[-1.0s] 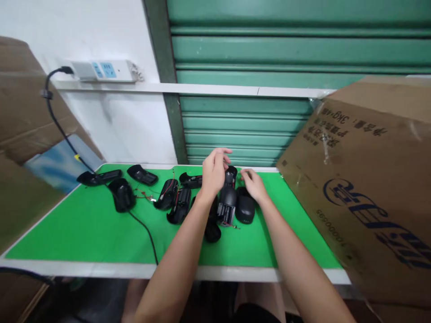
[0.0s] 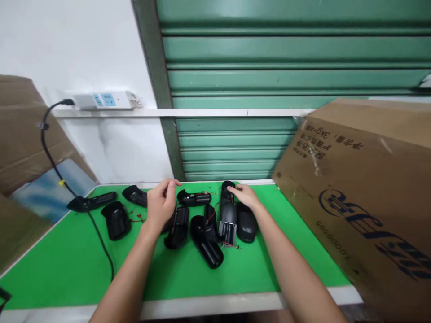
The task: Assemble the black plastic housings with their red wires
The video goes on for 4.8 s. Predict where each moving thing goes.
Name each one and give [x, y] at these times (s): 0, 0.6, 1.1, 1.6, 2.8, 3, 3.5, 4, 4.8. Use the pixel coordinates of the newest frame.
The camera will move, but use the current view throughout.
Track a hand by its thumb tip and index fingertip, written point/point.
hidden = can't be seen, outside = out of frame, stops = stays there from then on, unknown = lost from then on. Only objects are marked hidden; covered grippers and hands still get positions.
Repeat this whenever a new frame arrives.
black plastic housing with red wire: [228, 191] [231, 189] [228, 189] [227, 187] [232, 189] [228, 208] [216, 189] [218, 208] [225, 210]
black plastic housing shell: [228, 223] [230, 219] [230, 218] [231, 208] [217, 215] stops
black plastic housing with red wire: [207, 242] [207, 242] [206, 254] [201, 251] [203, 247] stops
left hand: [176, 181]/[183, 186] [230, 210]/[226, 197] [238, 219]/[226, 207] [233, 217]/[232, 196] [214, 187]/[219, 183] [222, 189]/[219, 181] [206, 180]/[203, 181] [211, 195]/[224, 194] [225, 195]/[232, 200]
right hand: [228, 186]/[233, 194] [232, 182]/[236, 189] [229, 182]/[232, 185] [230, 181]/[235, 184] [233, 182]/[235, 185] [222, 193]/[227, 195] [225, 196]/[223, 185] [232, 200]/[227, 191] [239, 178]/[240, 179]

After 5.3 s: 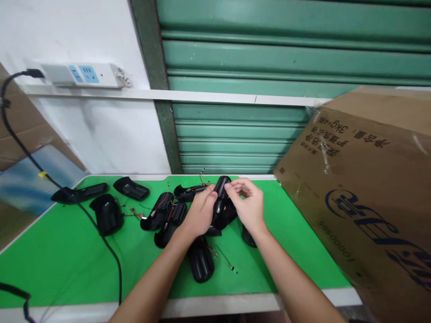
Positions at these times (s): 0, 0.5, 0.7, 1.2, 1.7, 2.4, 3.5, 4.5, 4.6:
black plastic housing with red wire: [222, 199] [212, 192] [212, 193] [215, 192] [212, 193] [213, 191] [221, 194] [232, 195] [232, 195]
left hand: [216, 190]/[224, 199] [209, 187]/[218, 189] [209, 187]/[219, 189] [214, 188]/[221, 190] [212, 188]/[222, 187] [211, 187]/[221, 187] [214, 189]/[219, 185] [221, 200]/[228, 189] [221, 200]/[228, 189]
right hand: [225, 184]/[229, 187] [221, 194]/[210, 193] [220, 195]/[211, 185] [222, 196]/[219, 181] [222, 196]/[224, 193] [220, 195]/[225, 202] [227, 192]/[236, 174] [224, 202]/[223, 176] [224, 202]/[223, 176]

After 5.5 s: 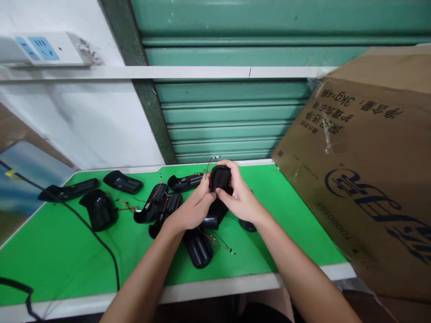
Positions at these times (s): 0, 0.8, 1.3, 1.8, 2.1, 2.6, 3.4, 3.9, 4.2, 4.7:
black plastic housing with red wire: [220, 183] [234, 173] [255, 180] [271, 186] [278, 188] stops
black plastic housing shell: [247, 224] [247, 224] [247, 224] [247, 224] [246, 210] [251, 191] [218, 197] [147, 150] [140, 153] [153, 154]
black plastic housing shell: [216, 214] [216, 214] [216, 214] [216, 214] [222, 198] [221, 200] [209, 207] stops
left hand: [215, 191]/[222, 171] [216, 180]/[217, 165] [211, 182]/[216, 181] [221, 192]/[225, 189] [228, 208]/[231, 204] [223, 201]/[226, 197] [218, 183]/[219, 177] [156, 155]/[158, 155] [161, 157]/[160, 155] [170, 159]/[166, 153]
right hand: [217, 190]/[216, 163] [235, 163]/[234, 155] unknown

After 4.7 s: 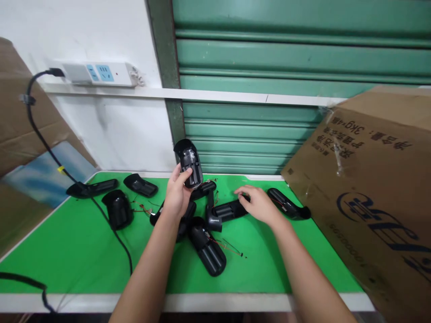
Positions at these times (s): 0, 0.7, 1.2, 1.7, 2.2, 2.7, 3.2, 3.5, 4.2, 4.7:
black plastic housing shell: [189, 163] [203, 171] [187, 174] [201, 189] [206, 190] [217, 187] [234, 181] [240, 174] [222, 179] [246, 191]
black plastic housing shell: [229, 210] [245, 201] [243, 215] stops
thin red wire with connectors: [141, 208] [141, 208] [141, 208] [138, 208] [134, 208] [183, 160] [254, 174] [254, 173] [262, 175] [251, 181]
left hand: [194, 168]/[189, 162] [214, 177]/[205, 165] [208, 179]/[201, 165] [221, 194]/[217, 179] [225, 198]/[222, 180] unknown
right hand: [242, 195]/[234, 194] [219, 207]/[217, 208] [229, 195]/[225, 194] [133, 208]/[133, 203] [133, 209]/[134, 209] [176, 160]/[186, 159] [251, 168]/[252, 173] [245, 179]/[251, 168] [248, 175]/[256, 171] [239, 183]/[244, 180]

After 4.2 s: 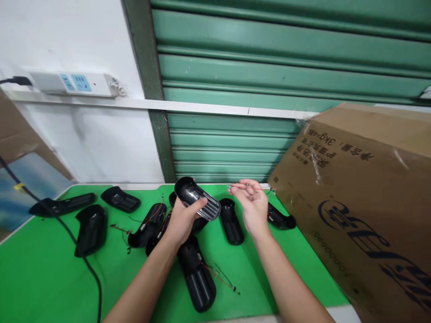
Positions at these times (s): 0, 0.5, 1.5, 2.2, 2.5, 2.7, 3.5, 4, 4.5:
black plastic housing shell: [197, 198] [216, 208] [212, 202] [213, 205] [214, 206] [213, 206] [214, 201] [214, 209] [206, 215]
thin red wire with connectors: [246, 187] [235, 193] [235, 203] [232, 207] [233, 205] [232, 208] [228, 194] [218, 202] [216, 203]
left hand: [208, 197]/[199, 190] [218, 214]/[212, 193] [222, 218]/[216, 190] [223, 218]/[214, 192] [224, 217]/[214, 192] [222, 216]/[213, 192] [220, 210]/[212, 188] [205, 194]/[209, 185] [209, 203]/[214, 194]
right hand: [232, 187]/[241, 183] [223, 195]/[228, 192] [221, 200]/[218, 199] [222, 202]/[213, 196] [221, 201]/[217, 194] [221, 202]/[213, 195] [220, 202]/[223, 180] [220, 203]/[221, 189] [224, 201]/[221, 190]

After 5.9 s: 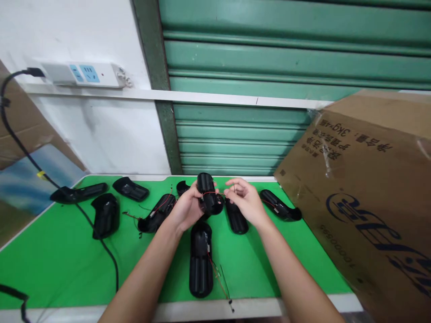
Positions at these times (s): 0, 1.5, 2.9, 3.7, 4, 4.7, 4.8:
left hand: [206, 196]/[208, 181] [216, 199]/[212, 174] [215, 204]/[213, 175] stops
right hand: [223, 192]/[225, 187] [223, 192]/[216, 191] [219, 197]/[218, 187] [218, 198]/[213, 194] [217, 200]/[211, 198] [216, 199]/[215, 201] [217, 199]/[216, 203]

